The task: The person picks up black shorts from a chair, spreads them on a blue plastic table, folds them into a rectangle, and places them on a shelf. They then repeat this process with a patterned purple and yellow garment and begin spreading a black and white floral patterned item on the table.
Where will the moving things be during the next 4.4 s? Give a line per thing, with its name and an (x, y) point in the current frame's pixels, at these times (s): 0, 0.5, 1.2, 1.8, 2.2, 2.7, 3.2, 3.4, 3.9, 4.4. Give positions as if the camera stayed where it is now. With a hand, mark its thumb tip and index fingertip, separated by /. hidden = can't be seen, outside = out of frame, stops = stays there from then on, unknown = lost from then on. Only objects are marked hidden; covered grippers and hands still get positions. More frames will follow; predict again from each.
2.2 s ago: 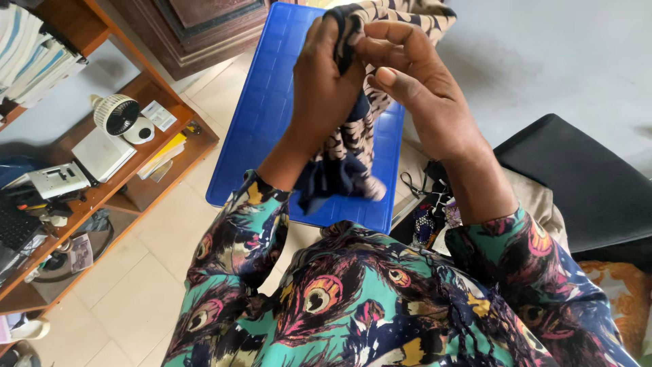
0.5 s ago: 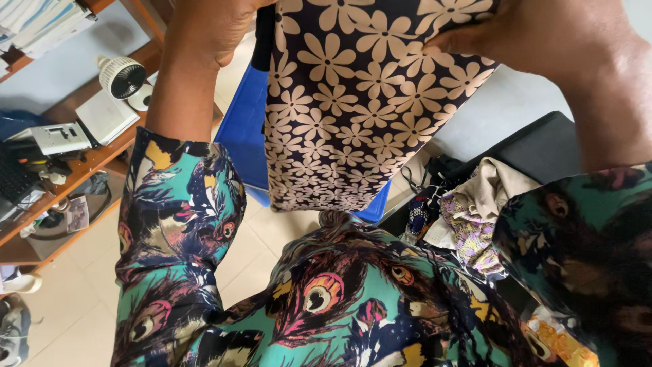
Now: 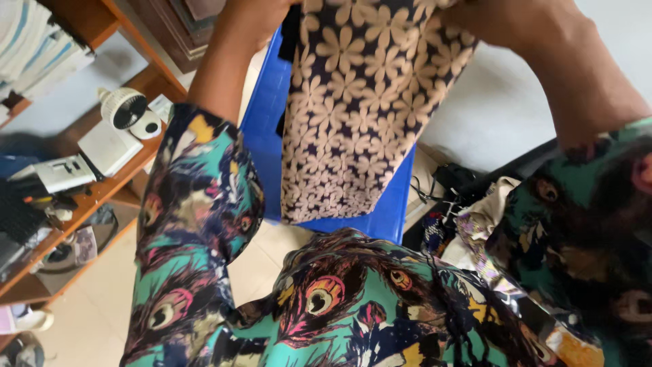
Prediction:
black and cream floral garment: hidden (361, 23) (338, 139) (330, 149) stops

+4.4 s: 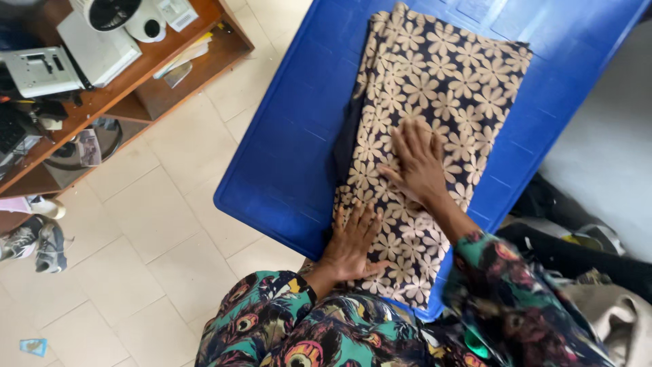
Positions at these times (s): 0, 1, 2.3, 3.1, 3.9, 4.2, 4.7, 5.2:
left hand: (388, 264)/(377, 214) (390, 90)/(367, 67) (414, 189)/(402, 139) (413, 190)/(401, 140) (412, 190)/(401, 139) (408, 177)/(401, 135) (411, 169)/(403, 126) (378, 272)/(375, 218)
right hand: (380, 166)/(398, 123) (397, 205)/(424, 176) (427, 110)/(461, 73) (373, 94)/(382, 51) (441, 95)/(471, 57) (409, 166)/(427, 124) (398, 223)/(421, 185) (390, 297)/(394, 247)

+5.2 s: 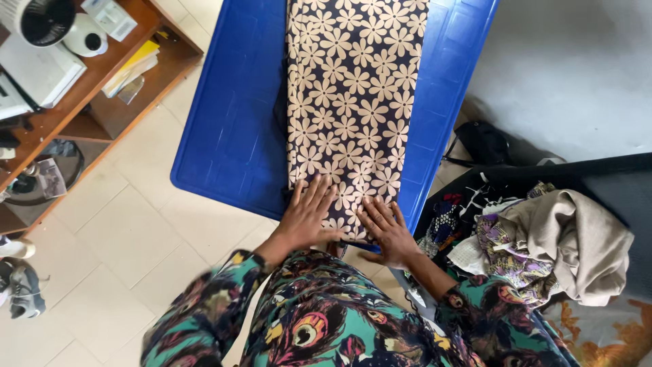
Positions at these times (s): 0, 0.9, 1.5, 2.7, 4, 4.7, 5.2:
black and cream floral garment: (351, 107) (346, 132) (348, 148) (362, 152) (346, 157) (359, 148) (358, 153)
left hand: (342, 232)/(333, 184) (304, 241)/(311, 235) (308, 182)/(311, 170) (351, 192)/(345, 155) (301, 199)/(308, 184) (322, 105)/(319, 87) (352, 145)/(350, 118)
right hand: (359, 256)/(356, 210) (376, 243)/(372, 240) (398, 185)/(398, 175) (360, 187)/(388, 150) (400, 210)/(397, 193) (411, 126)/(414, 115) (360, 156)/(367, 136)

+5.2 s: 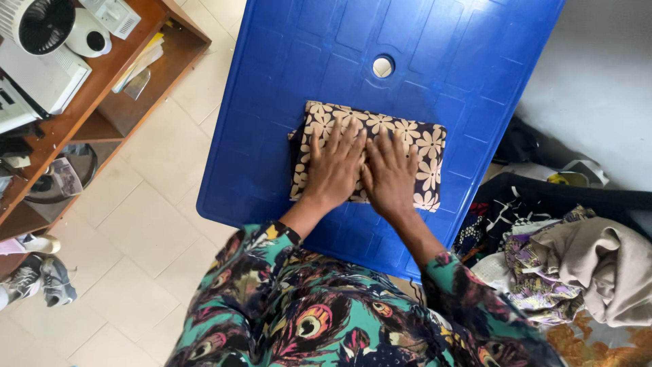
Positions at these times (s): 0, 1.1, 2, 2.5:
black and cream floral garment: (369, 155) (369, 155) (349, 184) (354, 178)
left hand: (360, 154)/(358, 124) (353, 213)/(347, 196) (340, 200)/(335, 181) (337, 196)/(340, 171)
right hand: (370, 164)/(377, 141) (380, 140)/(418, 103) (362, 160)/(388, 168) (385, 159)/(374, 153)

